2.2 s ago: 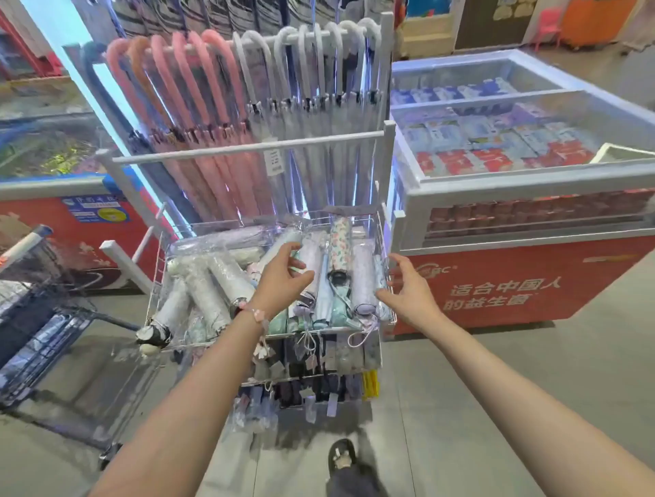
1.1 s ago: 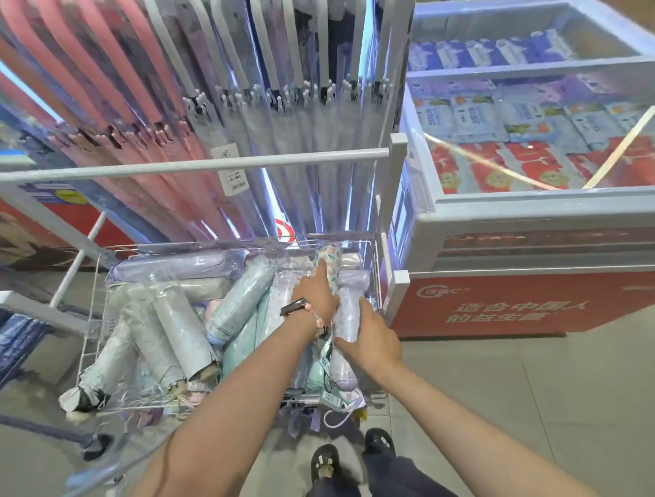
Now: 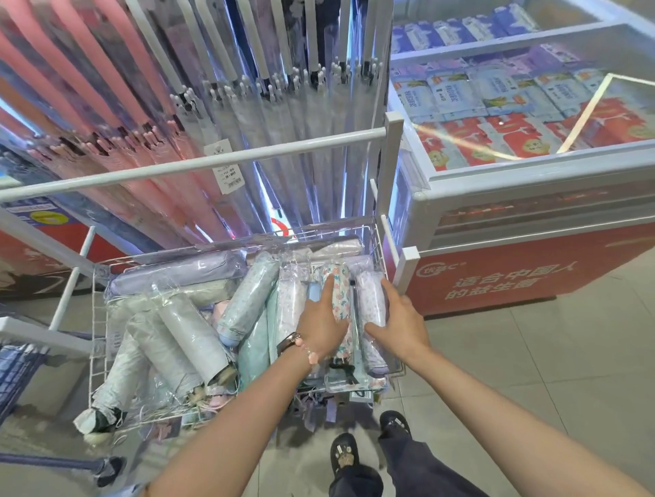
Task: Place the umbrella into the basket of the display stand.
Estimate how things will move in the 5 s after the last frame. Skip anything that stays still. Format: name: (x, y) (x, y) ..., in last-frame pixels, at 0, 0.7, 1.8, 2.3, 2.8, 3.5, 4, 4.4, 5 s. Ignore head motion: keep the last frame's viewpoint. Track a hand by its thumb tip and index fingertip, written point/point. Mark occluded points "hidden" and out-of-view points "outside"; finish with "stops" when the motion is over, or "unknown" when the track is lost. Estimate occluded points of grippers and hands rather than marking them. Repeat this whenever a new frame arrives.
pale mint patterned folded umbrella: (248, 299) (248, 299) (260, 283) (260, 288) (261, 315) (275, 322) (282, 330) (283, 330) (274, 323)
pale lilac folded umbrella with black trim: (291, 305) (291, 305) (291, 310) (291, 315) (304, 319) (310, 325) stops
beige folded umbrella: (164, 354) (164, 354) (164, 354) (164, 354) (164, 354) (164, 354) (164, 354) (164, 354) (151, 333)
left hand: (347, 319)/(330, 272) (363, 325)/(336, 280) (270, 301)/(254, 268) (267, 307)/(249, 264) (276, 319)/(248, 273) (294, 327)/(258, 283) (291, 331)/(271, 283) (294, 330)/(269, 289) (176, 348)/(153, 324)
right hand: (365, 322)/(384, 277) (361, 322)/(378, 279) (279, 317)/(291, 274) (275, 317)/(292, 275) (292, 319)/(305, 275) (295, 324)/(313, 280) (299, 326)/(314, 281) (300, 331)/(313, 282) (230, 337)/(232, 300)

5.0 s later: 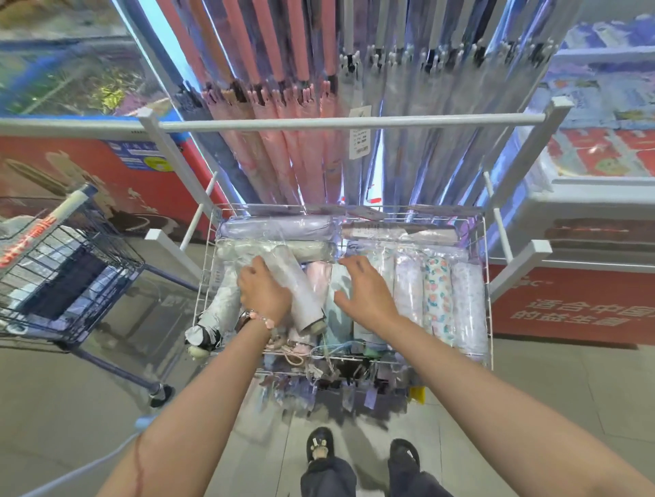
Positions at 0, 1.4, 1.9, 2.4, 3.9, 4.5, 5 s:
beige folded umbrella: (295, 287) (331, 284) (339, 287) (346, 286) (351, 286) stops
beige folded umbrella: (252, 275) (260, 278) (298, 291) (317, 291) stops
white patterned folded umbrella with black lining: (219, 313) (219, 313) (219, 313) (219, 313) (232, 290) (255, 288) (285, 289)
left hand: (277, 291)/(259, 266) (268, 297)/(239, 253) (302, 299)/(283, 247) (320, 307)/(308, 255) (241, 299)/(225, 274) (259, 285)/(247, 268) (291, 288)/(277, 263)
right hand: (332, 291)/(336, 259) (321, 302)/(343, 265) (331, 311)/(353, 273) (329, 308)/(359, 276) (303, 308)/(314, 275) (298, 322)/(314, 273) (299, 314)/(314, 271)

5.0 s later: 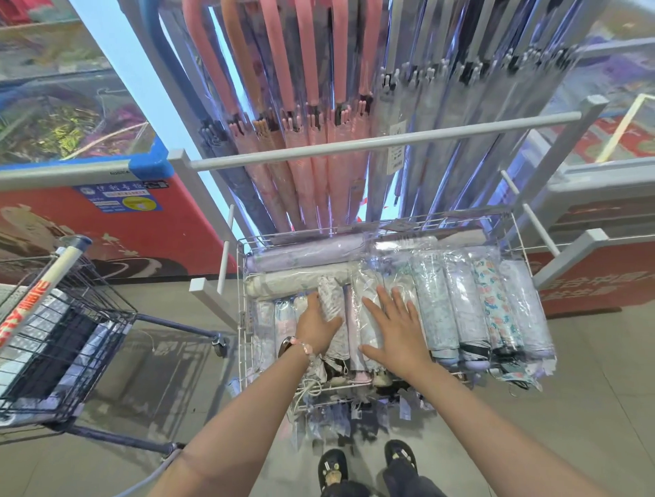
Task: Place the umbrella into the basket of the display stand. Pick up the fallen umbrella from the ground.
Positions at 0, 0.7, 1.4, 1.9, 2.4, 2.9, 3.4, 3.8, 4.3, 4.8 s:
light blue folded umbrella: hidden hidden hidden hidden outside outside outside (160, 495) (167, 486) (166, 488)
left hand: (342, 315)/(318, 291) (343, 317)/(321, 297) (277, 353)/(268, 362) (172, 436)/(160, 455) outside outside (173, 492)/(164, 495) (185, 479)/(164, 491) (189, 474)/(161, 492) (188, 482)/outside
right hand: (359, 342)/(365, 293) (359, 346)/(365, 297) (308, 340)/(310, 332) (215, 417)/(216, 415) (156, 468)/(157, 468) (188, 440)/(188, 435) (216, 424)/(217, 416) (227, 414)/(228, 399) (234, 415)/(234, 392) (235, 414)/(238, 390)

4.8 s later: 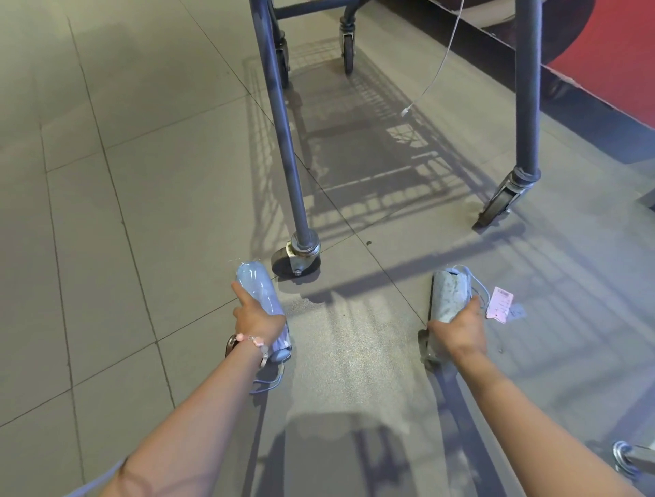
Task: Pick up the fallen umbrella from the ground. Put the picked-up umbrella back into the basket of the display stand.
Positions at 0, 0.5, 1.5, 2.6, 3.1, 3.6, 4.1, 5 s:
light blue folded umbrella: (264, 310) (221, 300) hidden hidden hidden hidden hidden hidden
gray-blue patterned folded umbrella: (447, 310) (436, 301) hidden hidden hidden hidden hidden hidden
left hand: (277, 318)/(231, 281) (259, 317)/(212, 269) unknown
right hand: (426, 325)/(466, 299) (419, 316)/(442, 293) unknown

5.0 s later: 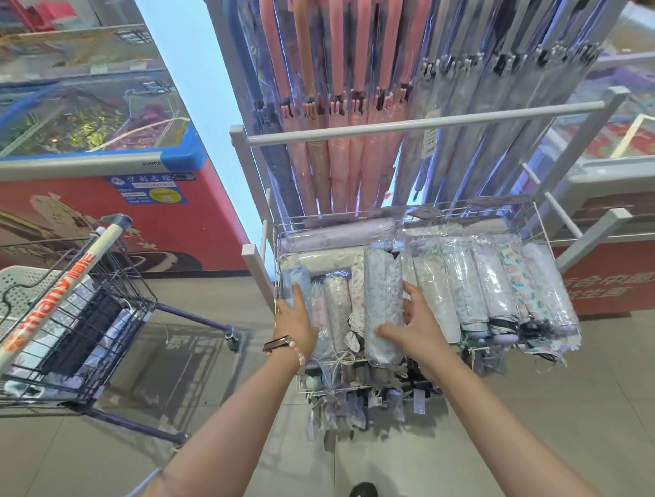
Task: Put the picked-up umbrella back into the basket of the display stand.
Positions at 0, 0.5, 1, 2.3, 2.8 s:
gray-blue patterned folded umbrella: (384, 304) (367, 300) (344, 284) (325, 296) (327, 301)
left hand: (316, 327)/(292, 284) (379, 287)/(361, 272) (354, 286)/(334, 264) (337, 300)/(315, 262) (326, 303)/(319, 268)
right hand: (374, 328)/(392, 282) (358, 324)/(377, 276) (331, 318)/(348, 275) (326, 301)/(334, 276) (328, 313)/(340, 279)

